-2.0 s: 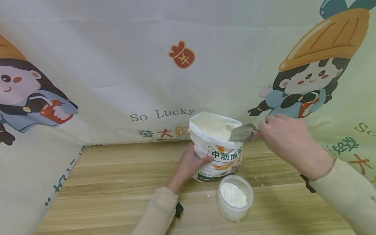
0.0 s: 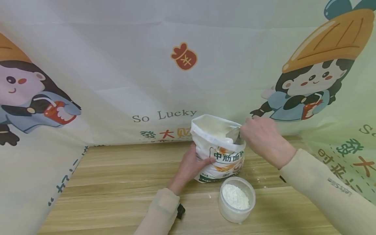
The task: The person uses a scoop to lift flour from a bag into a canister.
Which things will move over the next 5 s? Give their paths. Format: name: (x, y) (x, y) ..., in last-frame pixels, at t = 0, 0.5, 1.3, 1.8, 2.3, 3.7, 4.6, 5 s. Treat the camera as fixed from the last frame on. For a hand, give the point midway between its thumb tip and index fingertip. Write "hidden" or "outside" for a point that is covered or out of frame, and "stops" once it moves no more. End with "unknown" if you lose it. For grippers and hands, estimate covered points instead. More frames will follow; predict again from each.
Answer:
right hand: (240, 135) (236, 134) (229, 137) (228, 139) (229, 138) (234, 139) (238, 138) (240, 139)

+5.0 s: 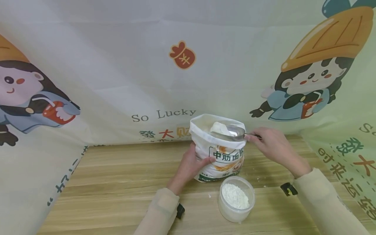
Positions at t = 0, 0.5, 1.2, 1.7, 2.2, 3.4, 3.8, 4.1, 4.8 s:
metal flour scoop: (233, 133) (237, 131) (242, 132) (247, 134) (252, 137) (266, 164) (267, 171) (267, 178) (261, 188)
right hand: (239, 138) (242, 137) (248, 138) (253, 140) (259, 143) (272, 168) (274, 175) (273, 179) (267, 186)

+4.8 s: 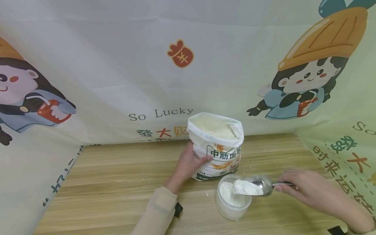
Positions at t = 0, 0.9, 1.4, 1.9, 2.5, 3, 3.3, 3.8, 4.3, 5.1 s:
metal flour scoop: (258, 185) (255, 186) (253, 186) (252, 183) (252, 179) (251, 175) (251, 159) (251, 137) (248, 126) (240, 128)
right hand: (264, 184) (260, 182) (258, 181) (255, 177) (257, 174) (259, 169) (260, 160) (259, 142) (256, 128) (245, 125)

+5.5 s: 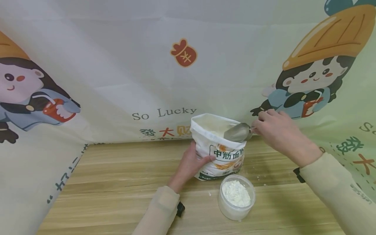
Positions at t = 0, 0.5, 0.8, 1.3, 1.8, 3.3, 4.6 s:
metal flour scoop: (239, 133) (234, 134) (232, 135) (228, 135) (224, 136) (220, 137) (231, 127)
right hand: (244, 130) (238, 134) (235, 135) (230, 137) (226, 138) (222, 139) (237, 130)

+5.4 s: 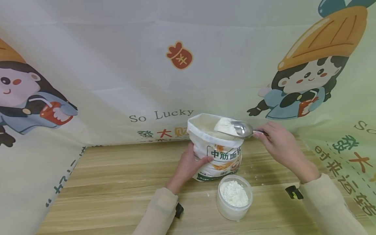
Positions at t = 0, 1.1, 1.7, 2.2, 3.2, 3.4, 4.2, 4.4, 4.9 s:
metal flour scoop: (239, 129) (251, 141) (256, 158) (261, 169) (256, 185) (255, 186) (249, 188) (247, 187) (250, 180)
right hand: (245, 133) (257, 144) (261, 158) (265, 168) (259, 177) (258, 178) (250, 179) (248, 179) (252, 170)

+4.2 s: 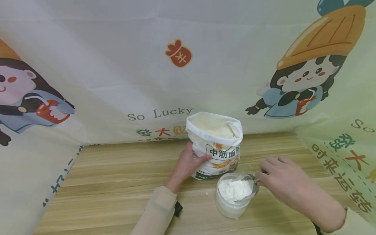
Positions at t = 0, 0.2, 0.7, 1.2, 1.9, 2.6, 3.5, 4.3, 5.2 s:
metal flour scoop: (247, 186) (246, 185) (248, 178) (249, 173) (256, 144) (249, 130) (238, 130) (230, 132) (225, 133)
right hand: (249, 177) (247, 177) (251, 168) (256, 164) (267, 148) (258, 131) (245, 130) (235, 132) (226, 136)

